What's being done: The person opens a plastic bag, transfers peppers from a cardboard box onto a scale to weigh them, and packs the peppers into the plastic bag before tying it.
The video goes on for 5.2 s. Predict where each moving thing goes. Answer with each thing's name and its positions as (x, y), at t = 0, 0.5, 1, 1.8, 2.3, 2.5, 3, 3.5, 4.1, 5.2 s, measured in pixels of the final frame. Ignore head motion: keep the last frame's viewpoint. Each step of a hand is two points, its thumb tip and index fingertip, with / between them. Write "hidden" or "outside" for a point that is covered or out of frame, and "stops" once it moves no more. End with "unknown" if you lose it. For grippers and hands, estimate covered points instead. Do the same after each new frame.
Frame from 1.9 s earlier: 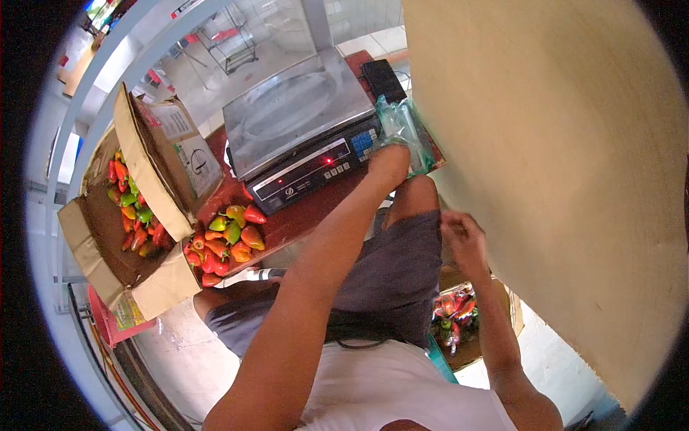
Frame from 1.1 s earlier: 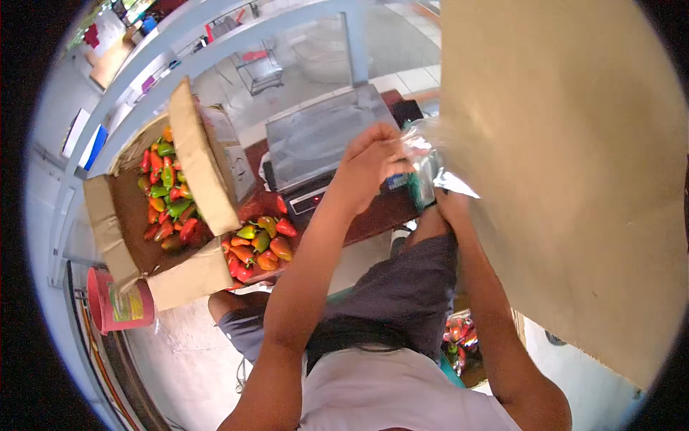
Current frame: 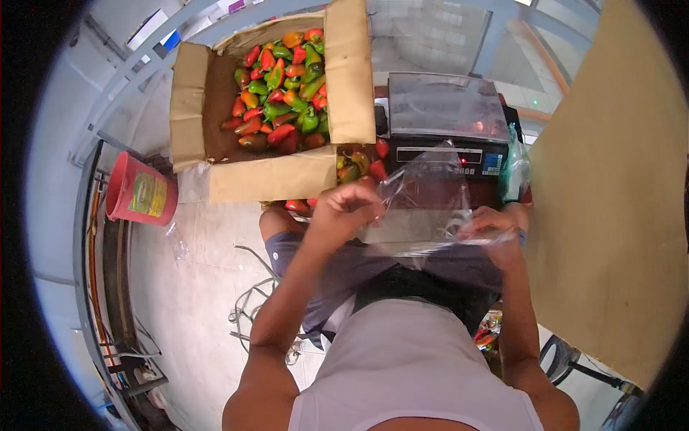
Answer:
clear plastic bag: (428, 205) (447, 225) (461, 221) (428, 204) (420, 217) (419, 226) (414, 221) (418, 224) (432, 233) (453, 196)
left hand: (378, 210)/(376, 206) (385, 225)/(388, 224) (404, 226)/(401, 230) (430, 245)/(423, 241) (420, 261)/(412, 254) (414, 257)/(405, 250) (413, 249)/(409, 245) (407, 235)/(404, 225) (412, 249)/(413, 231) (319, 155)/(328, 139)
right hand: (467, 236)/(468, 230) (495, 236)/(499, 233) (505, 228)/(505, 230) (431, 242)/(433, 242) (427, 251)/(429, 253) (441, 241)/(442, 242) (446, 234)/(451, 233) (440, 232)/(444, 228) (452, 220)/(459, 207) (472, 210)/(470, 202)

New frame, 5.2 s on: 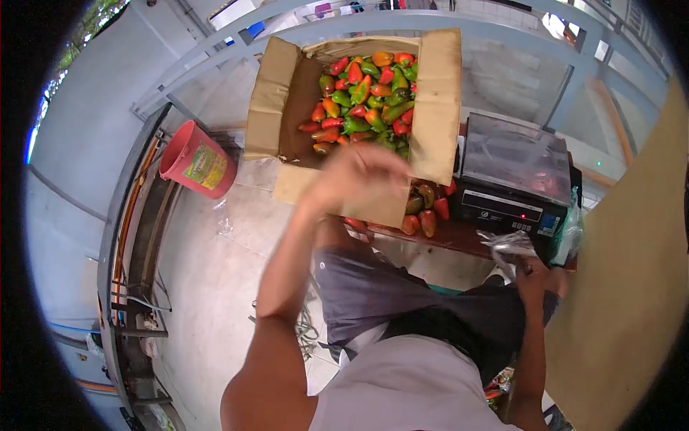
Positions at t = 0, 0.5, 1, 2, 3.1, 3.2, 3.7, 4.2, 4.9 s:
long red pepper: hidden hidden (361, 149) (523, 159) (516, 169) stops
long green pepper: hidden hidden hidden hidden hidden hidden (396, 72) (552, 181) (544, 175)
left hand: (396, 187)/(408, 174) (356, 153)/(363, 129) (364, 157)/(373, 138) (524, 176)/(525, 160) (498, 172)/(501, 161) (417, 107)/(420, 98) (410, 86)/(402, 67) (557, 180)/(555, 166) (550, 157)/(544, 146)
right hand: (520, 267)/(520, 259) (517, 252)/(517, 243) (516, 255)/(516, 246) (518, 260)/(520, 246) (509, 258)/(510, 246) (512, 259)/(510, 246) (510, 259)/(508, 246) (513, 255)/(519, 240) (510, 257)/(516, 241)

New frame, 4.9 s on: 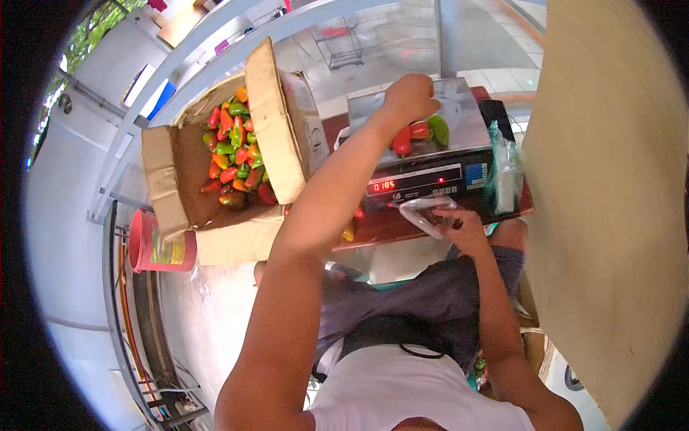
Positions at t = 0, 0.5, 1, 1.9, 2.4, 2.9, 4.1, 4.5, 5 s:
long green pepper: (438, 130) (347, 147) (253, 173) hidden hidden hidden hidden hidden hidden
orange pepper: hidden hidden hidden (286, 128) (446, 114) (440, 116) (438, 83) (267, 178) (267, 178)
left hand: (437, 108)/(426, 98) (447, 137)/(449, 125) (226, 165)/(228, 162) (280, 143)/(279, 107) (447, 110)/(441, 99) (441, 101)/(430, 96) (425, 97)/(431, 73) (212, 160)/(210, 161) (229, 159)/(230, 153)
right hand: (437, 231)/(439, 211) (440, 231)/(441, 209) (446, 227)/(440, 215) (441, 226)/(436, 214) (449, 223)/(445, 211) (446, 221)/(441, 207) (452, 222)/(446, 211) (445, 225)/(440, 213) (445, 224)/(439, 213)

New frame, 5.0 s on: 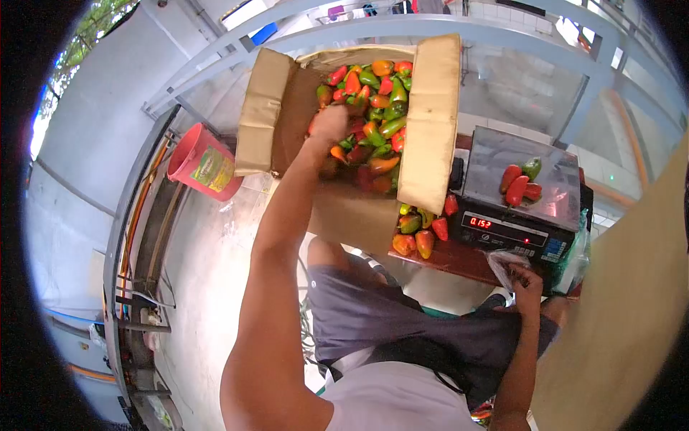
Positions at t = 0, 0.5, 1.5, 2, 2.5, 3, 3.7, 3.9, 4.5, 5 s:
clear plastic bag: (506, 268) (505, 268) (504, 268) (505, 264) (509, 267) (501, 269) (508, 265) (510, 266) (512, 270) (523, 269)
long red pepper: (517, 191) (517, 191) (517, 191) (517, 191) (517, 191) (517, 191) (517, 191) (517, 191) (527, 194) (519, 280)
small dark red pepper: (533, 192) (533, 192) (533, 192) (533, 192) (533, 192) (533, 192) (564, 225) (574, 237) (506, 272) hidden
small bright red pepper: (337, 75) (337, 75) (340, 76) (549, 164) (545, 179) (556, 194) (573, 221) (578, 230) (520, 263) hidden
left hand: (342, 124)/(345, 118) (354, 107)/(344, 101) (326, 76)/(332, 75) (539, 173)/(547, 152) (541, 173)/(549, 164) (545, 187)/(554, 177) (547, 192)/(556, 192) (567, 238)/(583, 231) (531, 205)/(523, 195) (524, 279)/(528, 273)
right hand: (513, 281)/(513, 268) (515, 278)/(514, 266) (515, 283)/(512, 269) (513, 277)/(519, 264) (518, 280)/(522, 266) (512, 284)/(514, 269) (514, 284)/(524, 265) (515, 284)/(525, 264) (513, 286)/(528, 265) (513, 290)/(531, 261)

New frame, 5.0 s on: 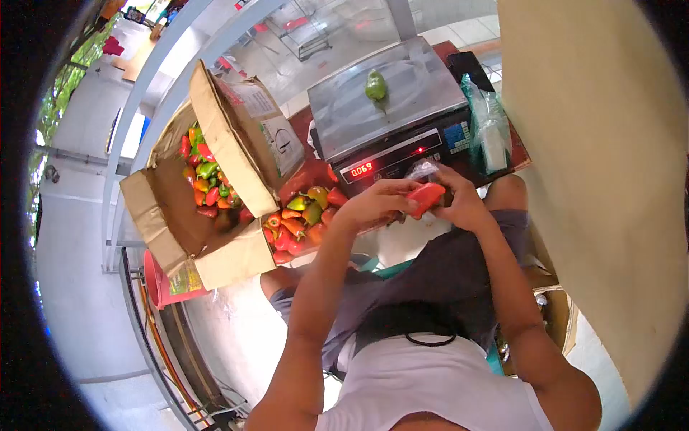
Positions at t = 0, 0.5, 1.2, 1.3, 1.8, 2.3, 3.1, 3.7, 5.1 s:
clear plastic bag: (424, 183) (417, 184) (415, 194) (403, 204) (370, 253) (348, 254) (349, 248) (356, 248) (358, 249)
stubby green pepper: (376, 86) (376, 86) (415, 192) (400, 199) hidden hidden hidden hidden hidden
left hand: (415, 200)/(425, 187) (403, 188)/(399, 175) (406, 209)/(401, 196) (393, 215)/(390, 202) (357, 265)/(358, 250) (344, 258)/(344, 255) (352, 256)/(348, 249) stops
right hand: (429, 210)/(428, 170) (434, 198)/(430, 160) (422, 215)/(421, 171) (417, 222)/(413, 178) (438, 192)/(418, 164) (437, 196)/(419, 164) (437, 196)/(429, 162) stops

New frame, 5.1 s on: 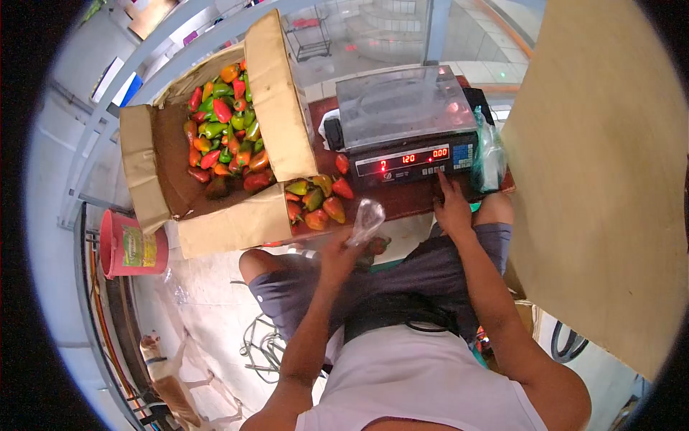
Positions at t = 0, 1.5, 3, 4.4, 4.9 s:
clear plastic bag: (368, 235) (402, 96) (429, 328) (439, 345) (410, 263)
left hand: (364, 241)/(361, 233) (391, 92)/(391, 78) (418, 238)/(420, 226) (418, 284)/(426, 275) (382, 280)/(382, 273)
right hand: (438, 201)/(442, 170) (413, 80)/(400, 49) (403, 362)/(368, 359) (465, 310)/(458, 299) (412, 263)/(422, 258)

